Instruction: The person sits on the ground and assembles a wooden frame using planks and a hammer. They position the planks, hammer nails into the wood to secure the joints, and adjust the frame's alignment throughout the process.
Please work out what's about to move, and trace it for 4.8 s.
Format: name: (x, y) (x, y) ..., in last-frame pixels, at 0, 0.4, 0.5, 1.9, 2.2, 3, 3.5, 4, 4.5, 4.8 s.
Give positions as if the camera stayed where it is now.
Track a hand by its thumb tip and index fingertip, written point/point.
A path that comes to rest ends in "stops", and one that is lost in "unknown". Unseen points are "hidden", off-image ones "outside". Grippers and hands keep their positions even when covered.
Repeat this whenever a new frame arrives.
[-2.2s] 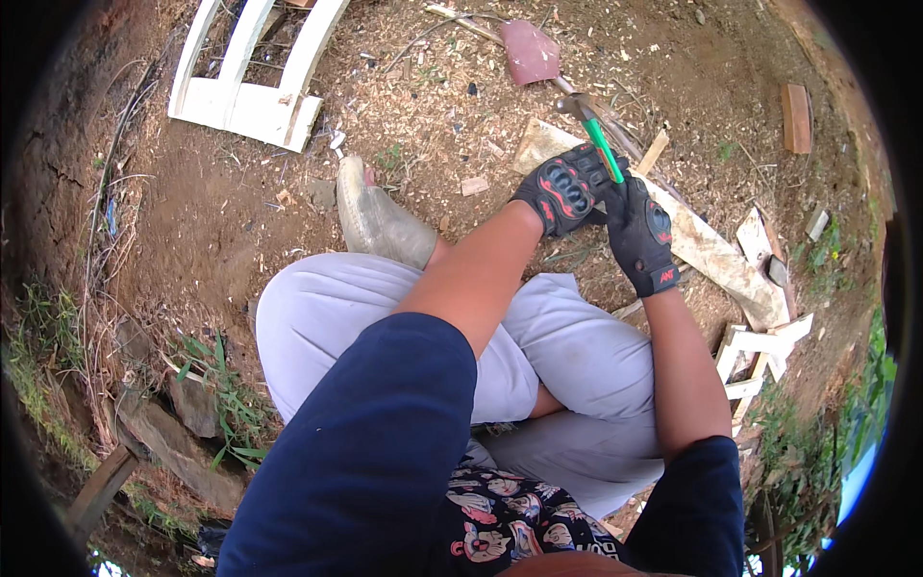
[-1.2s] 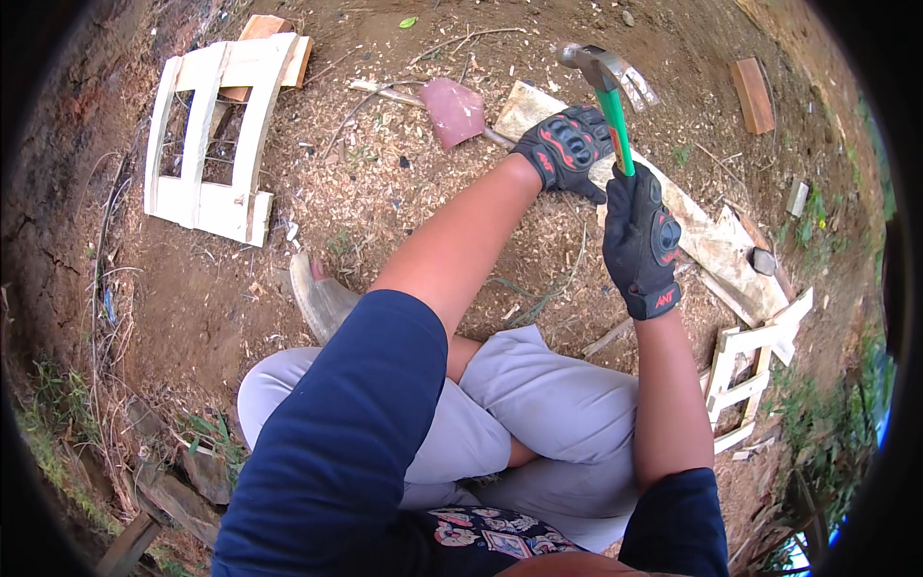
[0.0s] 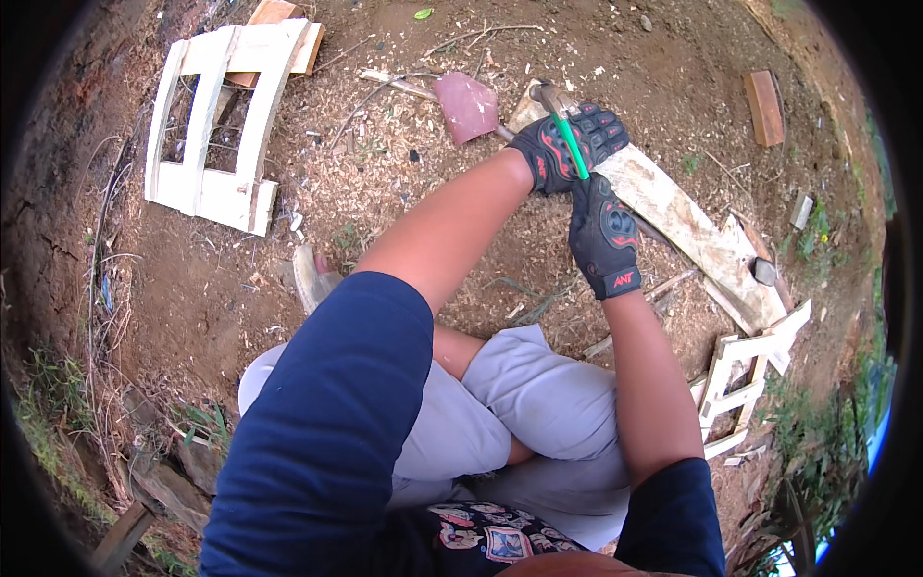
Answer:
green-handled claw hammer: (575, 153) (576, 148) (599, 141) (585, 146) (590, 144) (571, 143) (609, 133) (616, 122) (597, 125) (611, 124)
left hand: (601, 176)/(623, 138) (591, 174)/(614, 131) (587, 173)/(607, 131) (533, 100)/(523, 66) (538, 93)/(529, 81) (531, 89)/(542, 84) (536, 92)/(539, 87) (538, 90)/(535, 80) stops
right hand: (582, 196)/(585, 184) (582, 198)/(580, 177) (587, 193)/(583, 169) (582, 182)/(587, 184) (587, 178)/(593, 182) (571, 182)/(577, 179) (580, 173)/(585, 174) (589, 167)/(594, 164) stops

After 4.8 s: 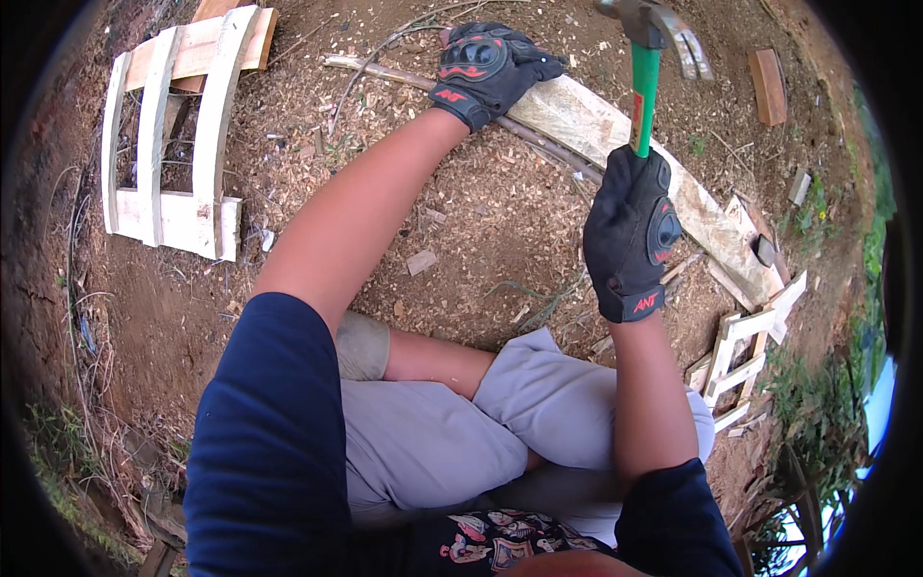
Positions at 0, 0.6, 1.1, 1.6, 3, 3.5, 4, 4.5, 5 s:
green-handled claw hammer: (642, 115) (683, 126) (617, 126) (593, 126) (658, 118) (621, 103) (700, 159) hidden hidden
long weathered wooden plank: (666, 179) (666, 179) (666, 179) (666, 179) (666, 179) (686, 203) (720, 237) (849, 396) (846, 364)
left hand: (551, 69)/(542, 54) (550, 77)/(538, 65) (558, 77)/(549, 67) (561, 80)/(535, 69) (536, 80)/(536, 37) (439, 229)/(470, 150) (250, 502)/(205, 457) (597, 367)/(551, 307) (542, 289)/(497, 247)
right hand: (617, 163)/(618, 157) (633, 169)/(639, 155) (610, 164)/(616, 163) (593, 176)/(602, 175) (639, 150)/(643, 158) (591, 165)/(629, 126) (665, 259)/(702, 184) unknown

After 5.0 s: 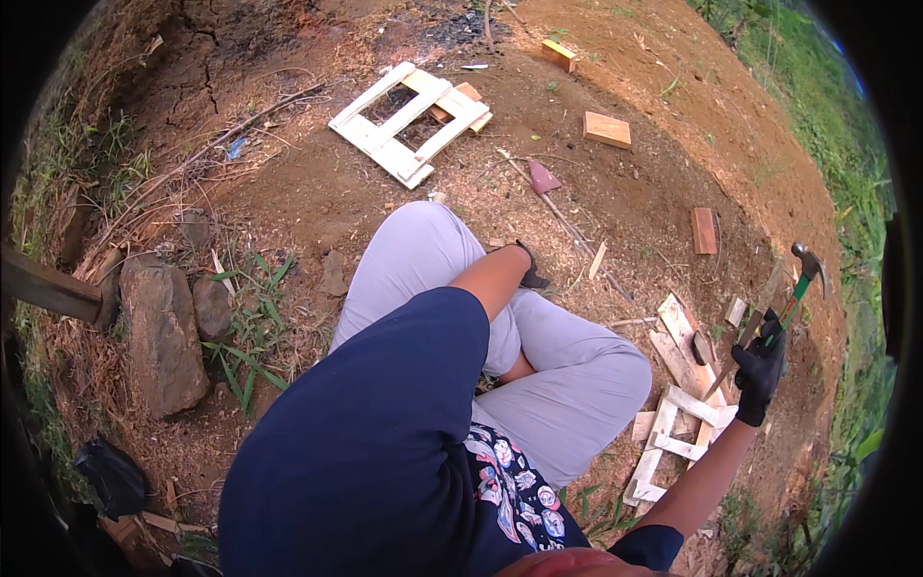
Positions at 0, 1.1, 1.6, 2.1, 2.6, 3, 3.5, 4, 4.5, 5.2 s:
green-handled claw hammer: (790, 307) (595, 234) (689, 319) (645, 475) (719, 473) (709, 329) (573, 318) (570, 321) (566, 318) (576, 313)
long weathered wooden plank: (750, 332) (610, 276) (619, 296) stops
left hand: (546, 288)/(526, 273) (378, 213)/(374, 211) (375, 212)/(372, 214) (340, 196)/(336, 198) (349, 220)/(339, 214) (408, 169)/(397, 169) (409, 179)/(409, 178) (401, 215)/(402, 213) (403, 199)/(399, 198) (512, 235)/(515, 221)
right hand: (737, 352)/(763, 314) (581, 273)/(603, 255) (661, 346)/(687, 344) (633, 463)/(625, 471) (679, 489)/(694, 467) (676, 336)/(680, 354) (556, 336)/(567, 349) (552, 338)/(567, 349) (545, 336)/(562, 346) (566, 337)/(571, 340)

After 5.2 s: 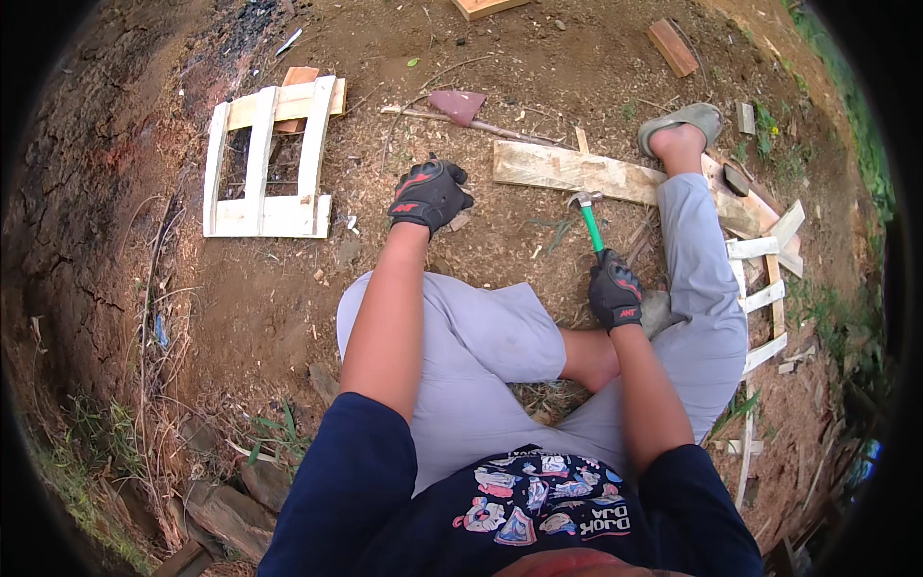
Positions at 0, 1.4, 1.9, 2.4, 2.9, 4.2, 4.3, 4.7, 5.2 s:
left hand: (467, 204)/(459, 180) (502, 188)/(497, 189) (480, 159)/(471, 165) (498, 166)/(488, 163) (488, 164)/(479, 162) (504, 157)/(495, 153) stops
right hand: (598, 268)/(605, 264) (493, 206)/(503, 202) (593, 255)/(607, 246) (575, 258)/(596, 250) (571, 255)/(591, 246) (583, 244)/(590, 245) stops

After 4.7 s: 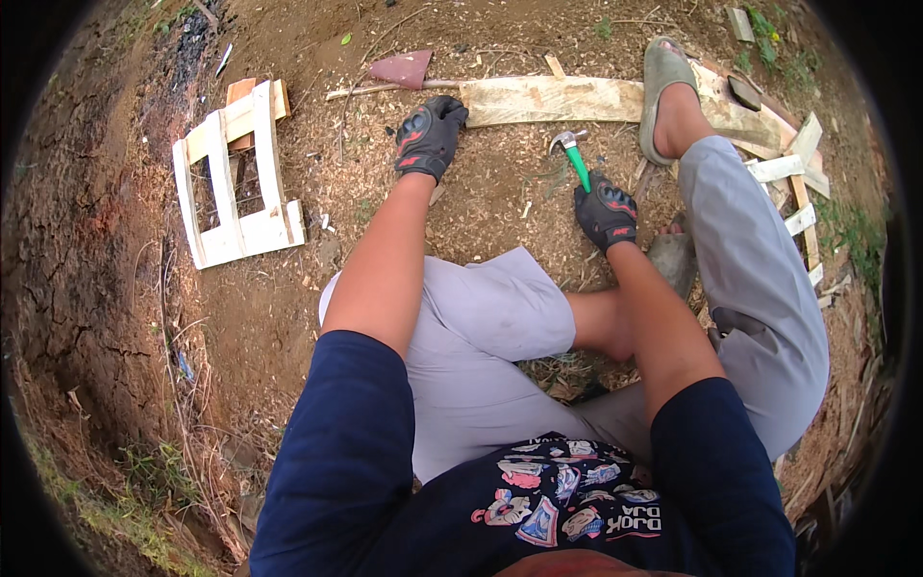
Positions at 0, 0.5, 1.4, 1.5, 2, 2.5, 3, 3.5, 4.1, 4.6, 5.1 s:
green-handled claw hammer: (586, 182) (585, 182) (614, 144) (589, 137) (507, 146) (502, 150) (500, 149) (509, 132) (512, 137) (535, 141) (571, 147)
left hand: (464, 112)/(456, 111) (462, 111)/(455, 108) (474, 117)/(464, 114) (478, 115)/(468, 113) (483, 115)/(473, 113) (483, 117)/(472, 118) (484, 118)/(475, 118) (482, 121)/(473, 119) (479, 118)/(472, 119) (480, 123)/(471, 118) (433, 101)/(440, 82)
right hand: (582, 189)/(592, 191) (582, 189)/(591, 190) (609, 164)/(616, 161) (579, 162)/(582, 160) (521, 167)/(528, 154) (516, 171)/(524, 156) (518, 169)/(523, 152) (516, 162)/(523, 139) (519, 169)/(527, 147) (535, 164)/(542, 153) (557, 167)/(573, 173)

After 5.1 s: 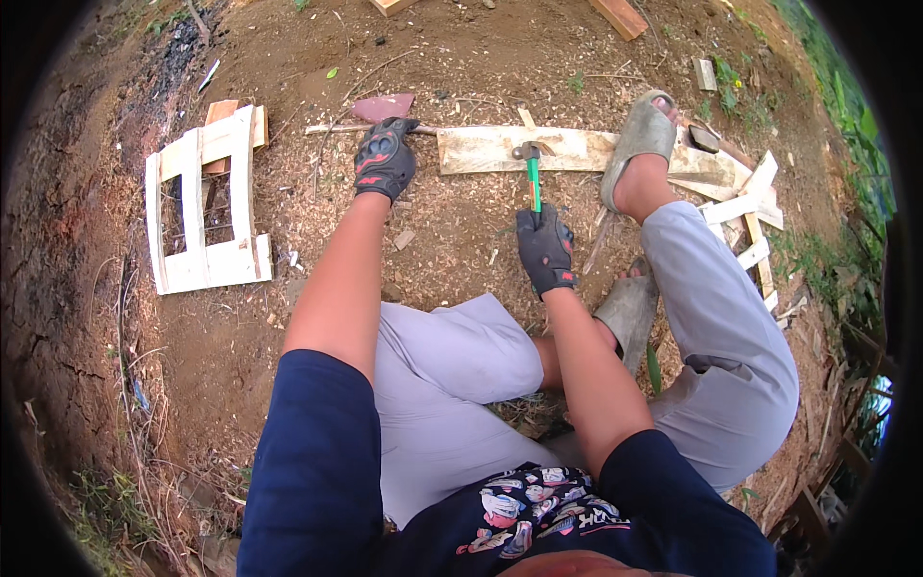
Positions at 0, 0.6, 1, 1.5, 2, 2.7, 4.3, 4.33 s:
green-handled claw hammer: (535, 196) (531, 139) (490, 178) (457, 143) (332, 125) (275, 219) (434, 202) (436, 202)
long weathered wooden plank: (594, 150) (591, 153) (587, 164) (578, 140) (489, 108) (440, 148) (456, 165) (457, 165)
left hand: (404, 147)/(412, 128) (413, 132)/(403, 129) (419, 138)/(401, 126) (349, 92)/(346, 88) (464, 172)/(448, 142) (429, 152)/(416, 155) (483, 333)/(490, 311) (447, 316)/(450, 287)
right hand: (520, 215)/(535, 221) (534, 179)/(550, 135) (497, 206)/(507, 164) (465, 165)/(480, 124) (339, 166)/(370, 104) (275, 245)/(295, 160) (433, 196)/(432, 171) (434, 198)/(435, 171)

